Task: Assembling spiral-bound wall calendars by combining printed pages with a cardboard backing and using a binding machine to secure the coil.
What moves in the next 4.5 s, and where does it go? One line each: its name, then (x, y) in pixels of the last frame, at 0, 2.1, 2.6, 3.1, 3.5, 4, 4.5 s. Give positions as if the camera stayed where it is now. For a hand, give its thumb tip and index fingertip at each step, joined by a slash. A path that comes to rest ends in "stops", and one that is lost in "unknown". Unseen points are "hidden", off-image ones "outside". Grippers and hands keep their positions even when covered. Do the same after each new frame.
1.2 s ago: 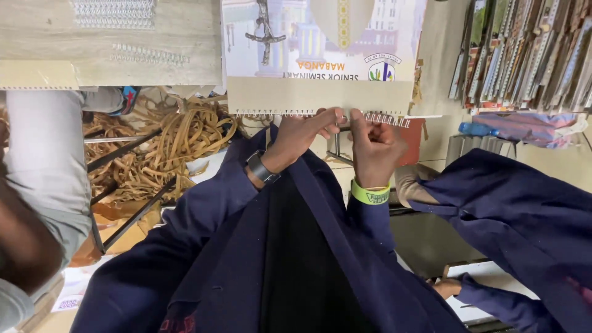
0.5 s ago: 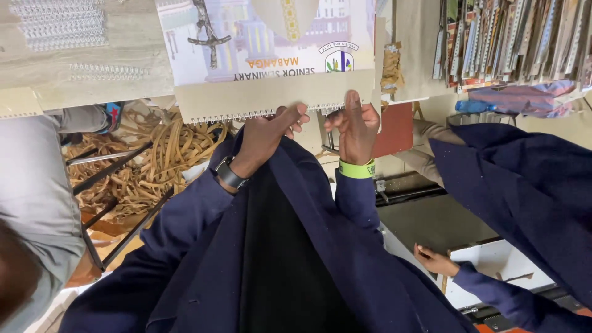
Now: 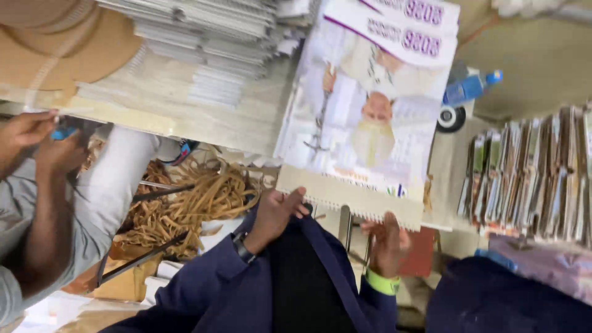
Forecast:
wire-bound 2026 calendar with cardboard strip: (365, 120) outside outside outside outside outside outside
left hand: (304, 189)/(303, 208) outside/(174, 8) outside/(175, 2) outside outside outside outside

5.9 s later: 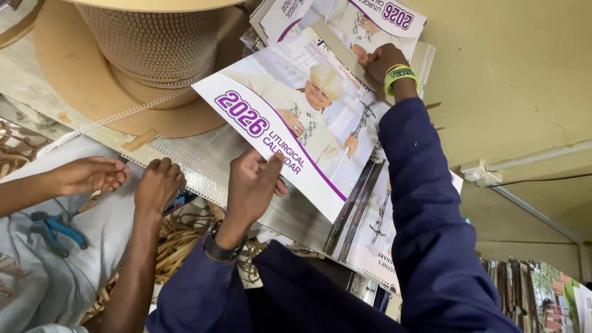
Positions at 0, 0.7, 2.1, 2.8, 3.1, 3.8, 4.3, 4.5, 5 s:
wire-bound 2026 calendar with cardboard strip: (301, 116) (297, 116) (422, 89) (387, 92) (394, 108) (398, 98) (362, 84) (363, 71) (357, 63)
left hand: (281, 154)/(287, 158) (277, 153)/(282, 155) (314, 145)/(320, 144) (392, 188)/(380, 178) (384, 175)/(377, 178) (401, 150)/(382, 161) (303, 86)/(297, 112) (283, 86)/(277, 111) (299, 70)/(285, 85)
right hand: (365, 65)/(371, 69) (367, 66)/(370, 69) outside (444, 142)/(436, 143) (441, 156)/(431, 157) (436, 182)/(421, 184) (370, 148)/(356, 153) (362, 141)/(351, 153) (369, 124)/(354, 131)

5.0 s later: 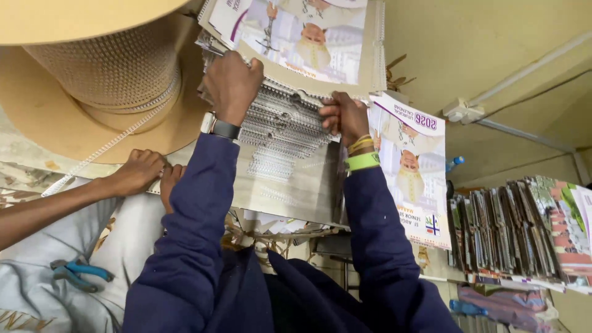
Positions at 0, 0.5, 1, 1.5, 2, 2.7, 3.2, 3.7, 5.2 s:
wire-bound 2026 calendar with cardboard strip: (305, 39) (306, 78) hidden hidden hidden hidden hidden hidden hidden
set of punched calendar pages: (409, 171) (409, 171) (409, 170) (420, 184) (419, 186) (417, 193) (426, 191) stops
left hand: (255, 61)/(245, 79) (323, 133)/(306, 159) (398, 241)/(403, 229) (405, 240)/(405, 230) (404, 238)/(408, 229) (417, 245)/(414, 224) (401, 205)/(394, 216) (405, 209)/(394, 220) (415, 240)/(409, 222)
right hand: (334, 94)/(323, 104) (353, 247)/(339, 248) (478, 253)/(471, 251) (460, 247)/(454, 235) (462, 246)/(457, 232) (437, 239)/(447, 228) (463, 234)/(458, 223) (459, 237)/(453, 225) (456, 231)/(460, 221)

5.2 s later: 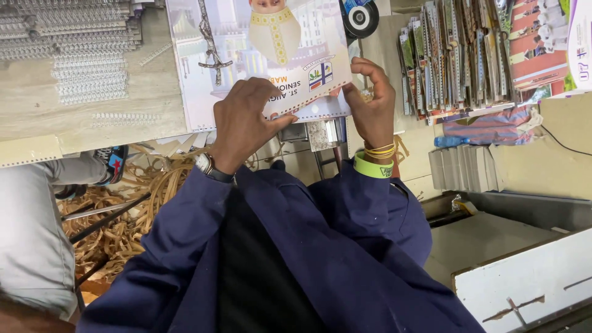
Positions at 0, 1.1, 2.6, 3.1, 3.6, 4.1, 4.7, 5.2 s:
set of punched calendar pages: (266, 46) (261, 39) (269, 44) (264, 50) (214, 31) (301, 61) outside outside
left hand: (294, 117)/(278, 96) (249, 92)/(253, 108) (268, 90)/(256, 107) (293, 104)/(273, 89) (204, 59)/(218, 52) (283, 151)/(257, 95) outside (229, 30)/(217, 45)
right hand: (347, 85)/(349, 68) (325, 82)/(344, 61) (318, 86)/(353, 55) (337, 90)/(313, 62) (328, 85)/(313, 72) (354, 58)/(347, 52) outside (370, 34)/(364, 28)

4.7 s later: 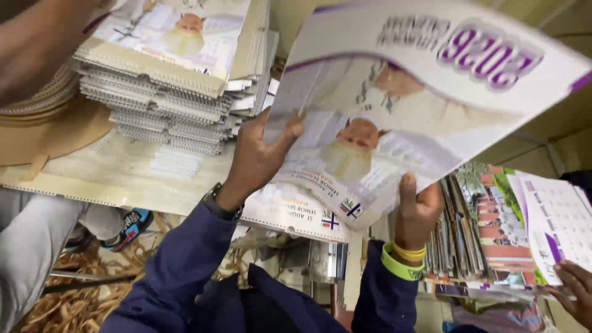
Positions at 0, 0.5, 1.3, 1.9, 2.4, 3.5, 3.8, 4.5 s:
set of punched calendar pages: (388, 111) (374, 118) (305, 193) (298, 205) (297, 207) (297, 208) (298, 206) (302, 194)
left hand: (302, 124)/(298, 117) (285, 162)/(273, 167) (246, 225)/(248, 231) stops
right hand: (410, 174)/(414, 158) (372, 191)/(370, 187) (385, 203)/(371, 201) (353, 274)/(359, 277) (355, 274)/(358, 279) (330, 285)/(340, 279) (357, 284)/(356, 278) (375, 264)/(374, 259)

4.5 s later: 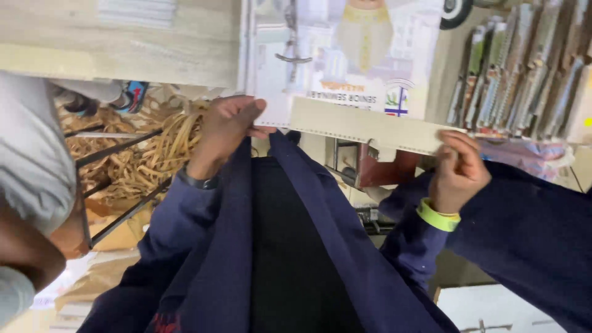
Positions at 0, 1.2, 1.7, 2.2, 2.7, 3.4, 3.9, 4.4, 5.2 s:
set of punched calendar pages: (347, 46) (346, 26) outside outside (333, 40) (341, 47) (351, 42) outside outside
punched cardboard strip: (370, 128) (338, 109) (279, 106) (273, 100) (332, 104) (344, 99) (349, 100) (336, 109) (285, 111)
white wire binding coil: hidden hidden outside outside (275, 126) (291, 118) (304, 120) (264, 135) (221, 128)
left hand: (264, 102)/(268, 109) (259, 102)/(264, 108) (255, 101)/(246, 122) (258, 101)/(254, 113) (255, 101)/(271, 105) (264, 115)/(271, 110) (277, 107)/(276, 118) (276, 108)/(280, 123) (261, 116)/(234, 132)
right hand: (443, 146)/(441, 138) (413, 114)/(415, 104) outside outside/(205, 5) (288, 122)/(296, 124) (315, 117)/(316, 123) (328, 110)/(328, 125) (196, 116)/(189, 107) (161, 66)/(158, 61)

